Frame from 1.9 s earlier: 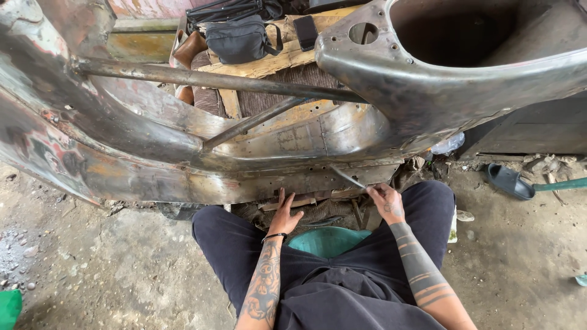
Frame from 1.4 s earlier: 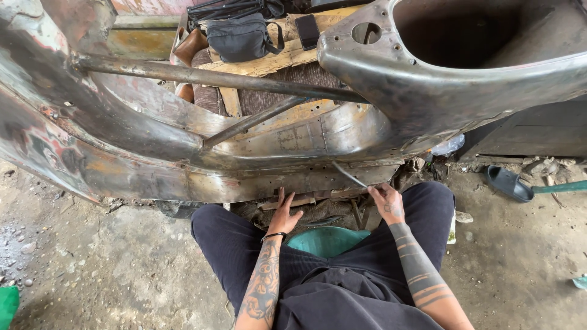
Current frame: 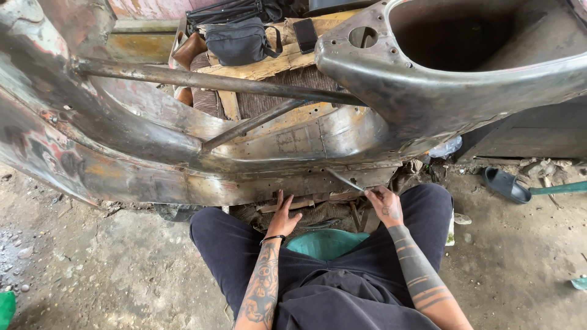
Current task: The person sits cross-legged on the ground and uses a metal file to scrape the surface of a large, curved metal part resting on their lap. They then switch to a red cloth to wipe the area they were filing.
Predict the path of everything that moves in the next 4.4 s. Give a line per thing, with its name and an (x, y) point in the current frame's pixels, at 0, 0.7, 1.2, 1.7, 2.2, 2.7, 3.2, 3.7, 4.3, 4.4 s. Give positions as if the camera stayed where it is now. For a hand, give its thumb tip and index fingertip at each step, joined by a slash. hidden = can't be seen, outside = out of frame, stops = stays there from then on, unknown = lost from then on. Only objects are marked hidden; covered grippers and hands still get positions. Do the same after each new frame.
curved metal file tool with red handle: (354, 186) (354, 186) (356, 184) (356, 184) (353, 186) (340, 193) (346, 197) (348, 195) (350, 194) (345, 194)
right hand: (366, 192)/(369, 194) (365, 192)/(370, 195) (369, 189)/(372, 193) (367, 190)/(371, 194) (365, 193)/(368, 196) (331, 207)/(336, 206) (344, 199)/(349, 201) (347, 202)/(344, 210) stops

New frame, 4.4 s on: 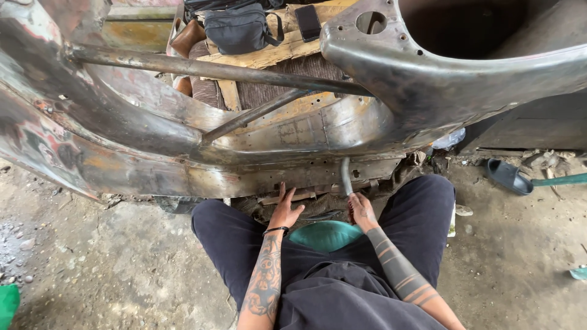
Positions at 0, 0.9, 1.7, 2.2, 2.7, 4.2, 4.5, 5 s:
curved metal file tool with red handle: (348, 186) (352, 186) (354, 187) (346, 189) (352, 187) (345, 193) (373, 187) (355, 191)
right hand: (352, 193)/(348, 202) (354, 193)/(348, 200) (357, 194)/(349, 202) (349, 196)/(344, 203) (357, 194)/(349, 201) (344, 204)/(346, 205) (372, 195)/(365, 199) (361, 197)/(358, 201)

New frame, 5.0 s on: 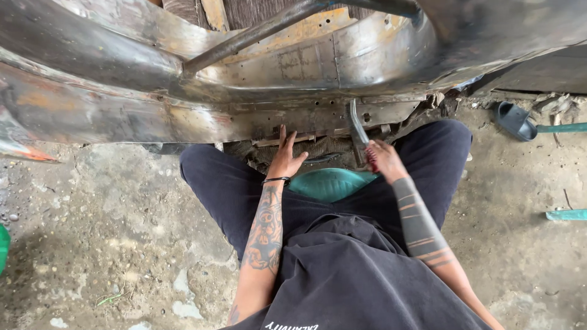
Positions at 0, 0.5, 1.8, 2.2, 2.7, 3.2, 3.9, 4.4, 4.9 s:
curved metal file tool with red handle: (363, 136) (348, 116) (352, 114) (382, 119) (373, 134) (396, 140) (379, 138) (372, 137) (360, 132)
right hand: (369, 143)/(365, 147) (357, 120)/(362, 131) (361, 115)/(366, 115) (391, 125)/(392, 135) (368, 142)/(362, 144) (385, 143)/(385, 146) (376, 143)/(369, 147) (363, 143)/(361, 147) (354, 141)/(349, 152)

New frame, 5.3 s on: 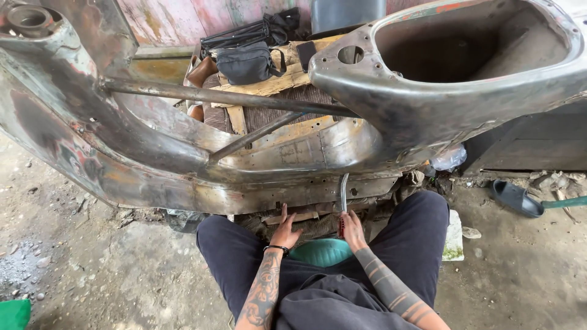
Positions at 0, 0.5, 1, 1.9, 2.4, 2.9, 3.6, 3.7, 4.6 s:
curved metal file tool with red handle: (343, 204) (326, 211) (335, 206) (320, 214) (337, 207) (347, 206) (342, 208) (355, 205) (357, 205)
right hand: (344, 212)/(345, 212) (333, 217)/(330, 234) (336, 213)/(344, 214) (321, 223)/(320, 227) (337, 215)/(333, 222) (345, 213)/(341, 219) (342, 212)/(336, 218) (349, 210)/(345, 217) (356, 213)/(350, 216)

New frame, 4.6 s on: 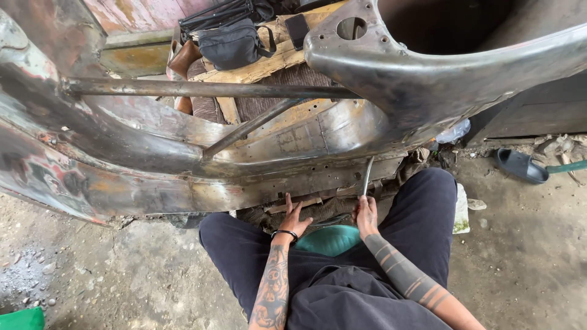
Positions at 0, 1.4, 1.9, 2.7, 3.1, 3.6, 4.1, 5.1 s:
curved metal file tool with red handle: (364, 188) (370, 185) (358, 187) (350, 193) (341, 194) (351, 191) (363, 188) (367, 188)
right hand: (364, 196)/(358, 199) (366, 192)/(362, 196) (357, 195)/(354, 199) (349, 199)/(347, 205) (345, 201)/(341, 208) (351, 197)/(348, 203) (360, 195)/(358, 199) (367, 195)/(362, 200)

